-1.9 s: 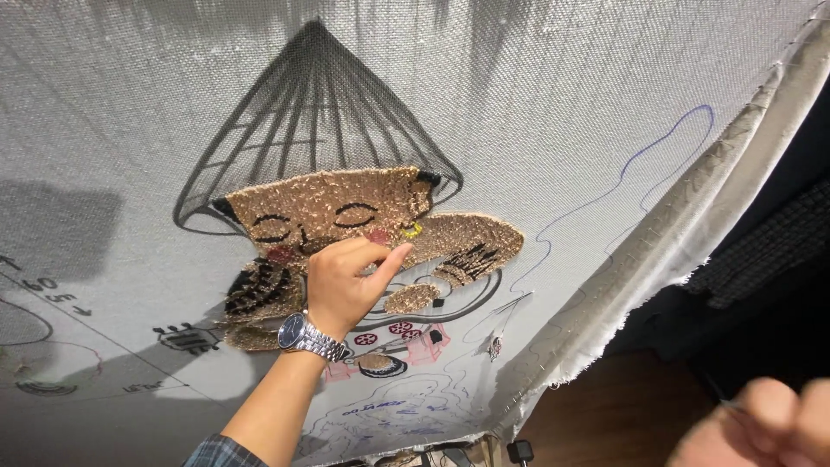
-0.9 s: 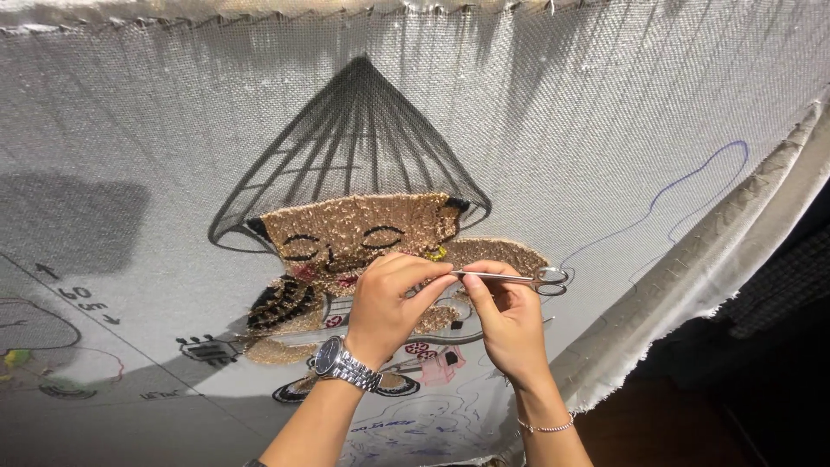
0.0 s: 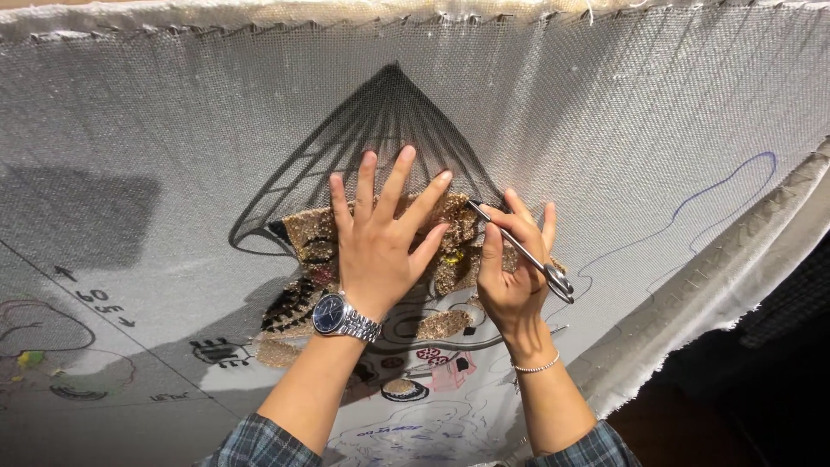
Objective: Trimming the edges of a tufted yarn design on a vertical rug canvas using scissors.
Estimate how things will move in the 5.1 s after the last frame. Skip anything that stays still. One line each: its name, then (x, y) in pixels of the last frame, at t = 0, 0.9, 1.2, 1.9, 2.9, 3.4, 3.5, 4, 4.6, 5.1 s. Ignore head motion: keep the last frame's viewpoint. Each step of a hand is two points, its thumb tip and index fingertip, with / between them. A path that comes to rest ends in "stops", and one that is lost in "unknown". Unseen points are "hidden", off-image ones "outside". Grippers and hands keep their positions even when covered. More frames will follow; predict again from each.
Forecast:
small silver scissors: (519, 249) (493, 253) (501, 253) (503, 252) (495, 250) (500, 253) (496, 251) (497, 252) (493, 252) (501, 253)
right hand: (489, 226)/(487, 215) (464, 223)/(465, 209) (474, 228)/(475, 218) (469, 227)/(471, 217) (463, 224)/(463, 212) (464, 227)/(466, 215) (463, 226)/(466, 215) (466, 226)/(466, 215) (462, 220)/(462, 209) (468, 225)/(469, 216)

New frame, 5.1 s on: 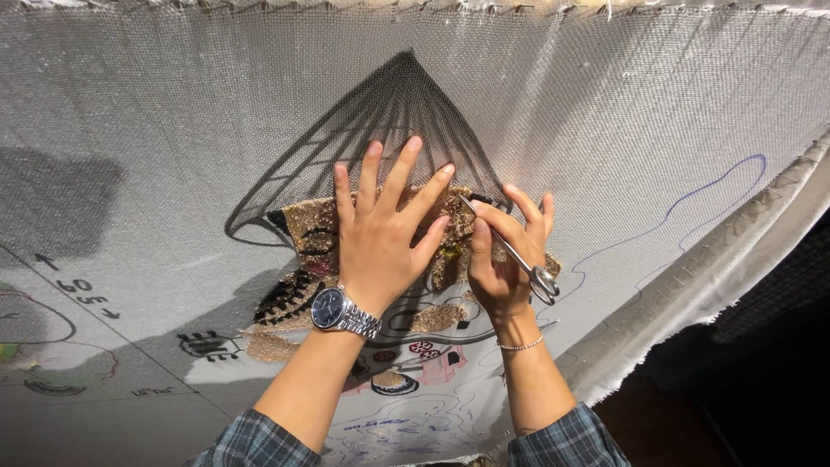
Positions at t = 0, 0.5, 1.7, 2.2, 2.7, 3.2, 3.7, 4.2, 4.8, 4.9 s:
small silver scissors: (510, 248) (494, 248) stops
right hand: (476, 220)/(479, 210) (457, 214)/(459, 205) (454, 211)/(456, 203) (455, 213)/(457, 203) (457, 214)/(457, 206) (462, 219)/(460, 211) (466, 221)/(465, 214) (466, 221)/(465, 212) stops

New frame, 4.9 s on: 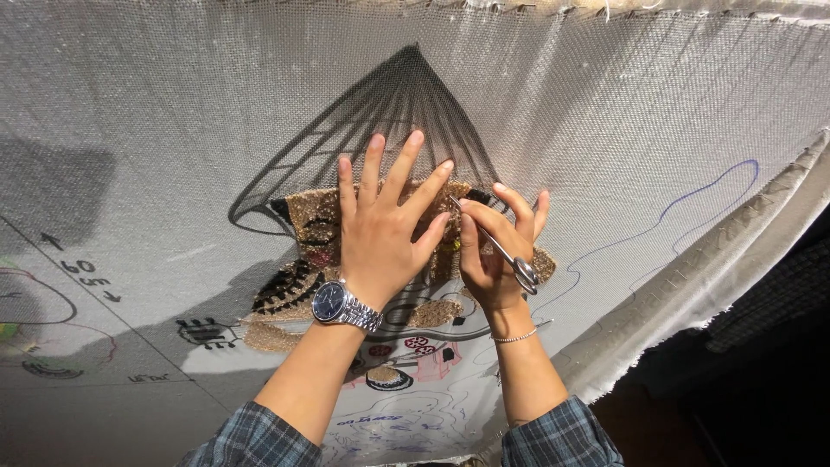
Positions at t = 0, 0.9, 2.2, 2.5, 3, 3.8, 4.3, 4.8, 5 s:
small silver scissors: (495, 243) (497, 243) (480, 274) (432, 295) (386, 291) (415, 232) (412, 216) (403, 209) (400, 209)
left hand: (446, 217)/(449, 166) (439, 218)/(443, 171) (354, 247)/(309, 209) (369, 267)/(368, 257) (349, 251)/(360, 247) (341, 208)/(334, 199) (345, 198)/(337, 195) (340, 194)/(333, 193) (338, 193)/(332, 194)
right hand: (464, 217)/(462, 208) (465, 217)/(466, 206) (446, 248)/(444, 239) (400, 272)/(397, 262) (403, 294)/(398, 268) (429, 268)/(416, 227) (439, 246)/(412, 215) (432, 236)/(399, 207) (432, 236)/(397, 207)

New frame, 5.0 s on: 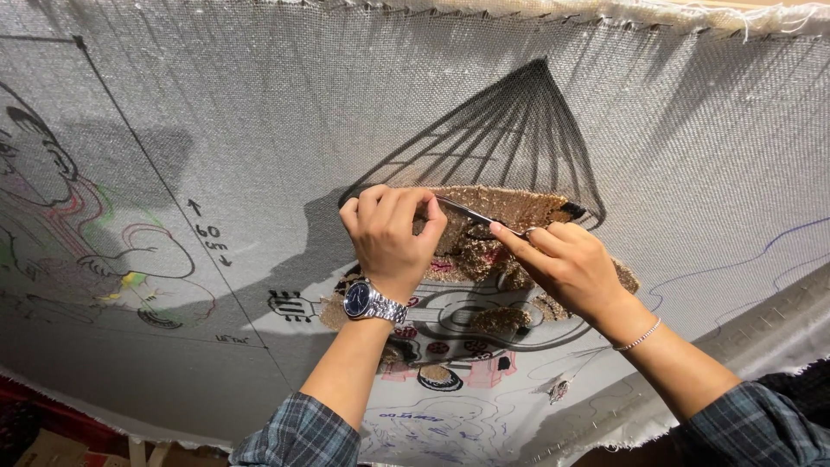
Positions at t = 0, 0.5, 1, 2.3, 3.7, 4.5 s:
small silver scissors: (492, 224) (488, 221) (504, 238) (514, 233) (506, 225) (502, 224)
left hand: (434, 200)/(428, 199) (432, 198)/(426, 198) (429, 212)/(420, 215) (447, 215)/(437, 211) (445, 203)/(440, 201) (444, 203)/(440, 202)
right hand: (519, 257)/(490, 223) (520, 250)/(488, 220) (522, 266)/(503, 234) (540, 267)/(515, 234) (539, 255)/(505, 225) (532, 255)/(501, 225)

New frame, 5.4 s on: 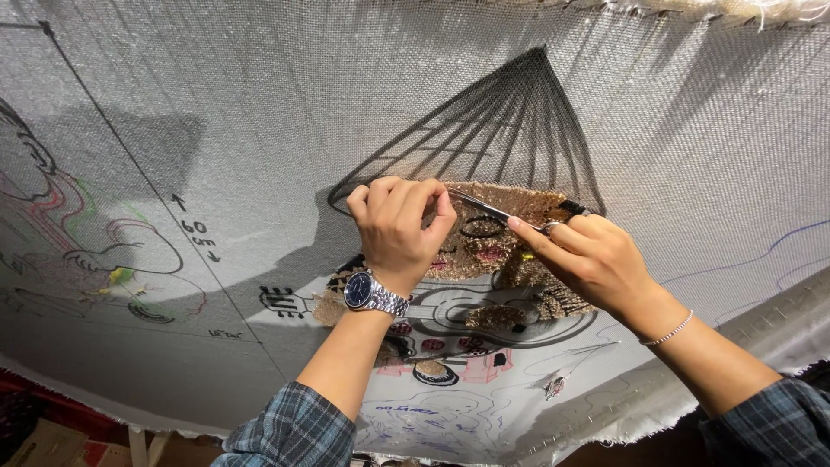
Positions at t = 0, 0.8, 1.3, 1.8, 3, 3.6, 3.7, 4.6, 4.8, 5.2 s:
small silver scissors: (508, 218) (509, 224) (505, 221) (503, 219) (512, 232) (511, 231) (510, 230) (513, 229) (522, 234) (516, 229)
left hand: (446, 193)/(440, 193) (442, 204)/(434, 202) (442, 197)/(437, 197) (443, 197)/(438, 197) (455, 208)/(448, 207) (454, 209)/(448, 207) (451, 210)/(446, 210) (451, 208)/(443, 207) (455, 207)/(449, 202) (454, 215)/(447, 214)
right hand: (540, 249)/(507, 220) (536, 257)/(510, 226) (536, 251)/(504, 221) (536, 247)/(500, 221) (542, 266)/(513, 234) (546, 260)/(511, 234) (551, 258)/(511, 233) (547, 256)/(514, 231) (549, 264)/(524, 238) (543, 259)/(518, 232)

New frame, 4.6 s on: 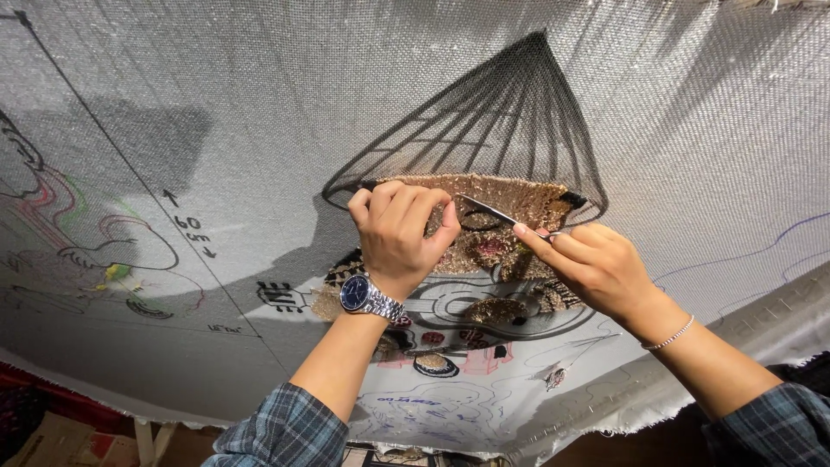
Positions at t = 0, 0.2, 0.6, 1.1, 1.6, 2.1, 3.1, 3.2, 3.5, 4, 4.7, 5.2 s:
left hand: (450, 203)/(443, 202) (454, 202)/(449, 196) (454, 210)/(447, 209) (456, 202)/(451, 194) (453, 202)/(449, 200) (458, 203)/(450, 198) (448, 218)/(438, 220) (448, 217)/(437, 221) (452, 203)/(445, 200) (451, 199)/(445, 200) (448, 212)/(439, 213) (450, 202)/(444, 202)

